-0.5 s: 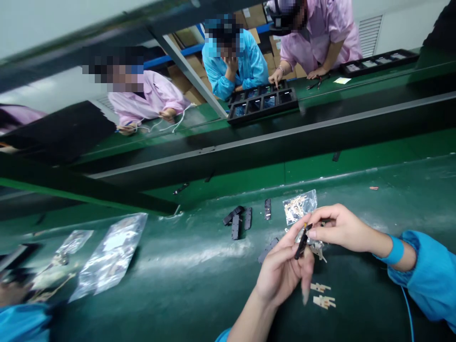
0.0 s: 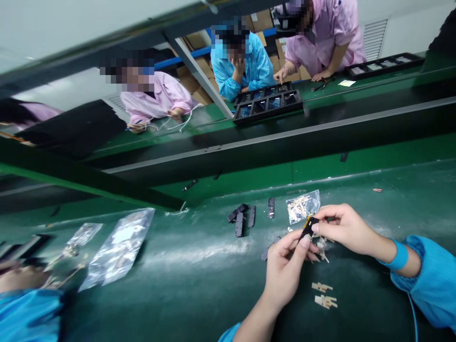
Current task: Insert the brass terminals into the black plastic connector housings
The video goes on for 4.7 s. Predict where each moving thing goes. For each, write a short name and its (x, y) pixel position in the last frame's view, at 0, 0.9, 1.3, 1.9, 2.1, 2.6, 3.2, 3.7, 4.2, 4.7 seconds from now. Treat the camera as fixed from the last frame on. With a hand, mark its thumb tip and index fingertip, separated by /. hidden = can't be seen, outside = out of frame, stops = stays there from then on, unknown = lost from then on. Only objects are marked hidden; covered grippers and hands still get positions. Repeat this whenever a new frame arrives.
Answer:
black plastic housing: (308, 231) (307, 232) (308, 237) (307, 239) (309, 244) (310, 247) (310, 247) (311, 250) (320, 253) (336, 160)
left hand: (310, 238)/(314, 233) (309, 236)/(312, 242) (308, 240)/(312, 247) (307, 240)/(310, 252) (308, 243)/(311, 256) (308, 248)/(309, 260) (307, 246)/(310, 258) (307, 249)/(311, 262) (315, 251)/(308, 268) (290, 223)/(291, 219)
right hand: (311, 228)/(312, 233) (309, 230)/(317, 231) (306, 237)/(317, 234) (301, 250)/(316, 245) (303, 254)/(317, 249) (318, 239)/(323, 236) (321, 230)/(326, 236) (319, 232)/(325, 238) (320, 270)/(316, 257) (332, 199)/(333, 185)

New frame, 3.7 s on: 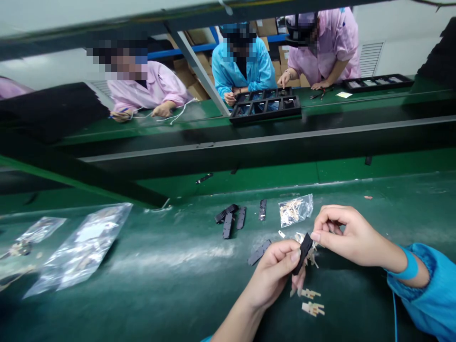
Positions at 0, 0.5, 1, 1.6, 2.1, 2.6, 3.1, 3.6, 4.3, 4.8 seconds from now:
black plastic housing: (303, 254) (311, 257) (331, 166) hidden hidden hidden hidden hidden hidden hidden
thin brass and black terminal strip: (311, 294) (311, 294) (311, 294) (311, 292) (308, 283) (310, 275) (315, 249) (301, 250) (303, 246) (311, 248)
left hand: (299, 253)/(301, 267) (306, 256)/(298, 274) (282, 227)/(283, 223) (309, 291)/(308, 288) (308, 285)/(303, 302) (310, 275)/(310, 286) (310, 283)/(299, 285) (302, 241)/(297, 244) (301, 252)/(309, 262) (302, 249)/(298, 265)
right hand: (312, 236)/(317, 242) (311, 275)/(307, 262) (325, 205)/(327, 190) (322, 282)/(320, 287) (316, 278)/(316, 287) (312, 273)/(315, 280) (318, 247)/(321, 255) (307, 251)/(307, 260) (314, 249)/(310, 258) (322, 247)/(320, 255)

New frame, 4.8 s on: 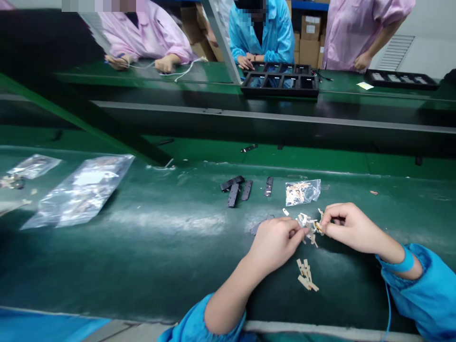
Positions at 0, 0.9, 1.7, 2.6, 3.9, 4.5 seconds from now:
black plastic housing: (259, 225) (259, 225) (259, 225) (259, 225) (289, 213) (312, 217)
thin brass and black terminal strip: (318, 227) (316, 231) (312, 223) (312, 225) (317, 221) (322, 213)
left hand: (305, 228)/(299, 242) (312, 236)/(320, 240) (308, 228)/(305, 242) (314, 223)/(308, 230) (293, 215)/(294, 210) (316, 226)/(307, 195)
right hand: (326, 229)/(323, 236) (323, 231)/(317, 239) (311, 226)/(311, 224) (309, 232)/(314, 233) (314, 222)/(315, 225) (317, 213)/(318, 218)

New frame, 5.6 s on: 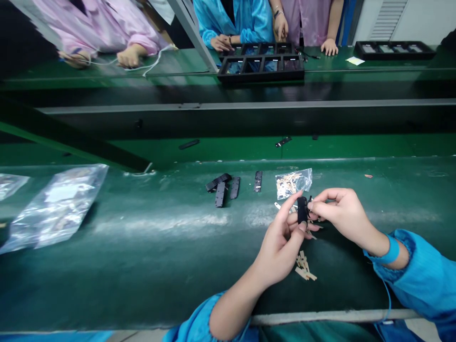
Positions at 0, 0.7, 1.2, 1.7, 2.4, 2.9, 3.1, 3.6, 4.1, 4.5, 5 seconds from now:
black plastic housing: (302, 211) (303, 211) (304, 211) (304, 210) (304, 210) (305, 210) (305, 210) (305, 210) (304, 210) (302, 211) (303, 223)
left hand: (306, 222)/(302, 193) (306, 223)/(303, 193) (306, 223)/(301, 193) (308, 222)/(302, 193) (309, 223)/(302, 192) (309, 223)/(302, 192) (308, 223)/(301, 193) (308, 225)/(304, 192) (309, 224)/(300, 193) (306, 225)/(303, 198) (305, 219)/(301, 238)
right hand: (308, 206)/(311, 210) (309, 206)/(311, 210) (312, 210)/(312, 210) (310, 210)/(311, 210) (309, 212)/(311, 208) (309, 214)/(313, 209) (309, 214)/(312, 209) (305, 215)/(313, 207) (309, 203)/(312, 209) (307, 207)/(310, 212) (305, 219)/(311, 222)

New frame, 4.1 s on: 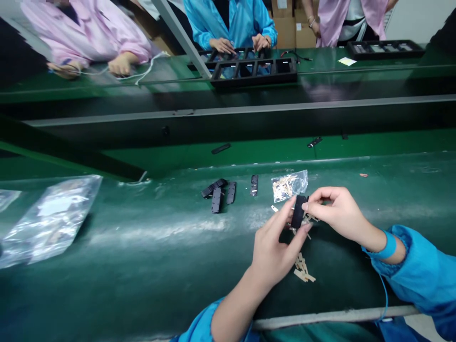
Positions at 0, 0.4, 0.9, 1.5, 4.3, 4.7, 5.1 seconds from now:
black plastic housing: (299, 213) (287, 220) (281, 236) (283, 238) (343, 220) (414, 110) (414, 110)
left hand: (305, 226)/(295, 195) (302, 227)/(298, 201) (300, 222)/(297, 240) (301, 223)/(299, 239) unknown
right hand: (304, 205)/(307, 211) (301, 209)/(305, 214) (300, 221)/(306, 224) (300, 230)/(307, 227) (309, 214)/(308, 200) (366, 155)/(371, 147) (326, 180)/(325, 182)

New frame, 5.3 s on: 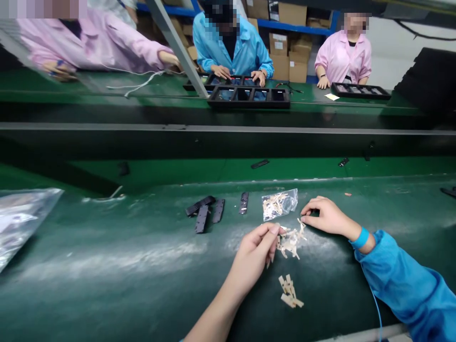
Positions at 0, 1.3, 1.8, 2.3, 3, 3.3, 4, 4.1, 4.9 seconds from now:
thin brass and black terminal strip: hidden (294, 277) (291, 243) (286, 241) (290, 245) (293, 237) (298, 237) (297, 238) (292, 250)
left hand: (280, 225)/(282, 236) (276, 281)/(272, 279) unknown
right hand: (302, 219)/(302, 218) (293, 275)/(297, 265) (290, 252)/(297, 241) (284, 250)/(286, 249) (293, 252)/(290, 256) (297, 240)/(293, 246) (304, 239)/(302, 247) (305, 240)/(303, 247) (301, 249)/(300, 257)

